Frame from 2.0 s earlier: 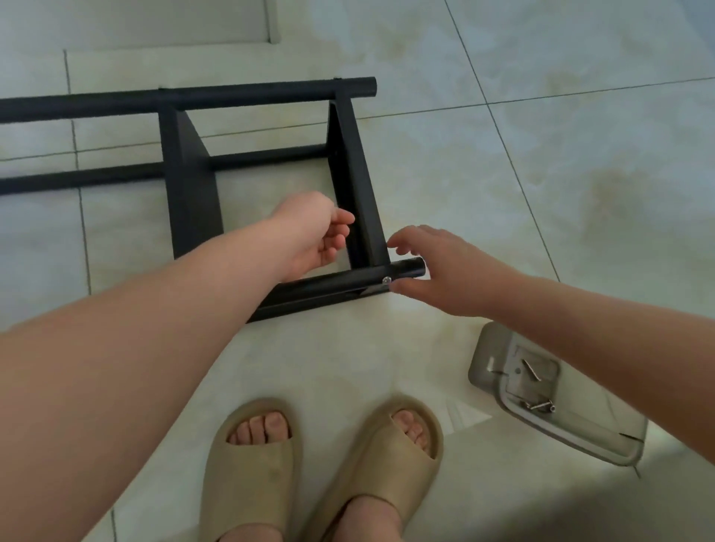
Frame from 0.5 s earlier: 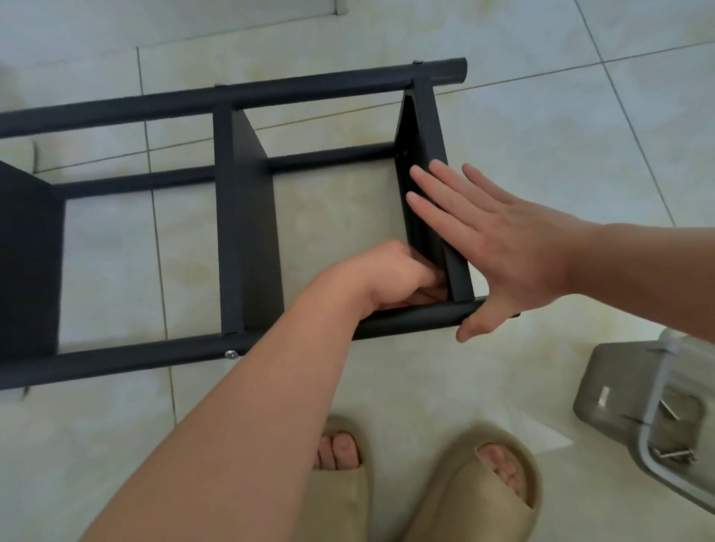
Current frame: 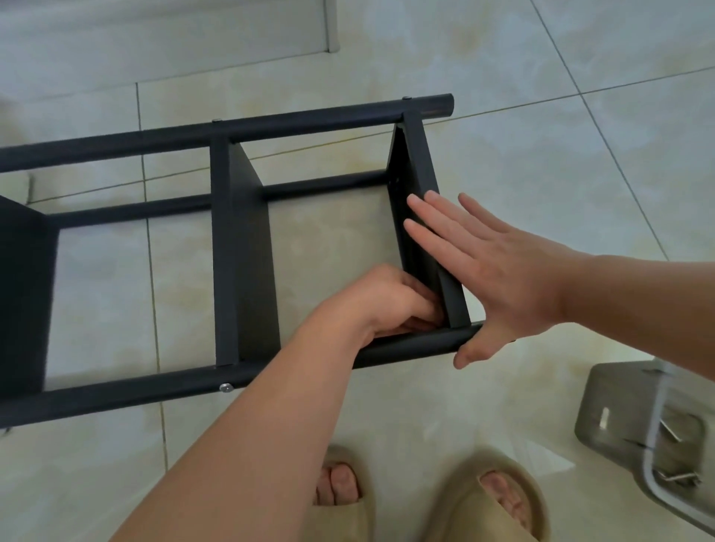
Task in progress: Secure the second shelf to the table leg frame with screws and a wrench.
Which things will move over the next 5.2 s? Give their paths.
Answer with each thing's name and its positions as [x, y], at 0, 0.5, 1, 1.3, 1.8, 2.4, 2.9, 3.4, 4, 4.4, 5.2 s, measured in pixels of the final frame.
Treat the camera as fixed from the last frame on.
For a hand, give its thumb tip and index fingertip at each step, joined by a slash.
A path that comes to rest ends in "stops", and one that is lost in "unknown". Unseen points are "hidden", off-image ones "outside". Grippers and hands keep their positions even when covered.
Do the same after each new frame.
left hand: [434, 321]/[443, 313] [435, 317]/[440, 326] [433, 321]/[437, 327] [436, 322]/[444, 320] stops

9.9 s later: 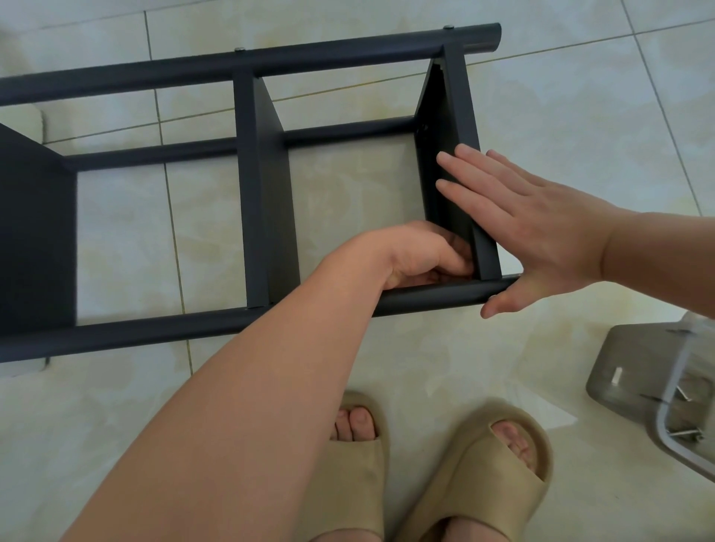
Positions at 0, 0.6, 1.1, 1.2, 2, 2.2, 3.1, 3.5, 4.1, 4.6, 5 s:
left hand: [462, 277]/[478, 271] [462, 277]/[479, 269] [465, 278]/[472, 276] [465, 278]/[472, 274] [468, 272]/[477, 276] [467, 275]/[472, 278] [463, 278]/[475, 271] [470, 276]/[478, 280] [462, 277]/[474, 272] [463, 279]/[464, 275] [462, 278]/[473, 273]

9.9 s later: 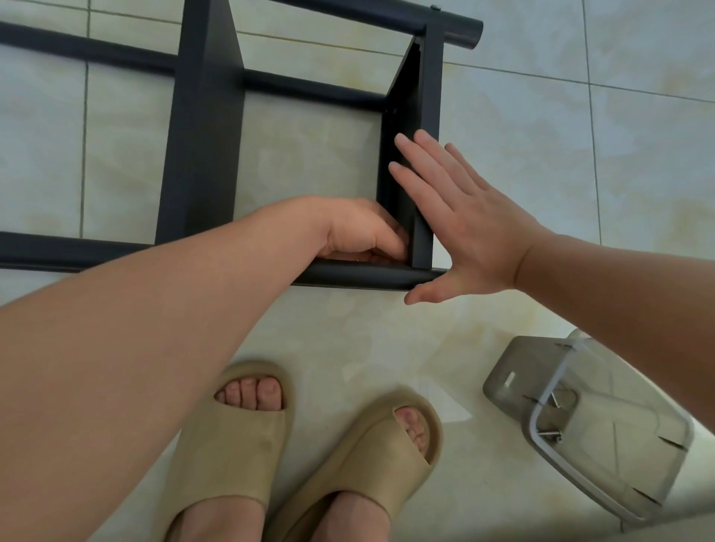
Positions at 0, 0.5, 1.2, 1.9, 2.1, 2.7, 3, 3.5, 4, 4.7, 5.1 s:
black metal shelf table frame: [206, 123] [206, 123] [206, 123] [206, 123] [206, 123] [210, 130] [193, 128] [203, 228] [174, 169] [168, 166] [168, 166]
left hand: [395, 261]/[402, 262] [397, 261]/[407, 260] [396, 262]/[405, 265] [394, 266]/[403, 270] [394, 264]/[404, 264] [353, 291]/[296, 290] [381, 225]/[331, 207] [496, 129]/[448, 131] [401, 9]/[348, 18] outside [593, 451]/[597, 407]
right hand: [397, 289]/[403, 160] [396, 288]/[403, 159] [396, 289]/[403, 160] [395, 289]/[402, 160] [395, 289]/[402, 160] [389, 290]/[413, 181] [454, 232]/[461, 140] [642, 243]/[694, 82] [496, 200]/[549, 68] outside [631, 435]/[625, 399]

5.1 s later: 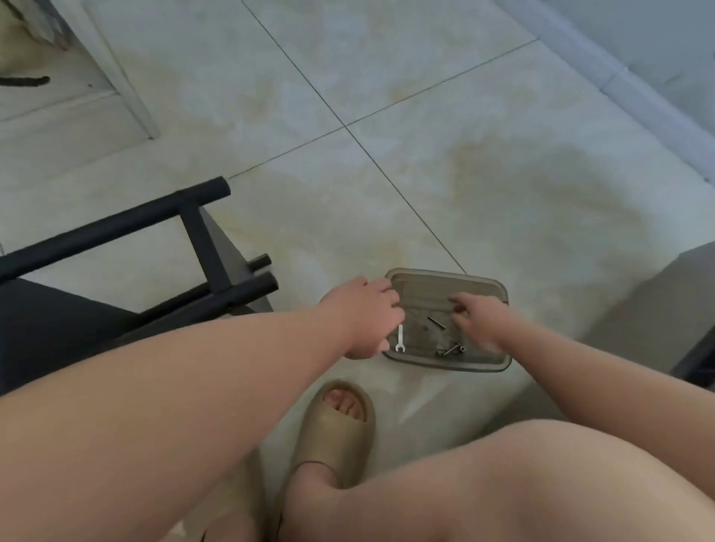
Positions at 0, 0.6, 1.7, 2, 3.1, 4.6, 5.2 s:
black metal shelf table frame: [50, 330] [50, 330] [92, 336] [100, 336] [99, 327] [107, 326] [106, 326]
silver screw: [436, 322] hidden [245, 287] [216, 302] [225, 300] [223, 309] [223, 312]
left hand: [392, 338]/[395, 312] [397, 358]/[395, 346] [174, 306]/[183, 310] [189, 286]/[175, 311] [230, 274]/[230, 302] [228, 270]/[233, 293] [228, 268]/[230, 295]
right hand: [453, 315]/[450, 295] [438, 326]/[439, 323] [254, 298]/[243, 282] [239, 306]/[218, 317] [243, 302]/[232, 309] [238, 313]/[231, 319] [237, 315]/[231, 317]

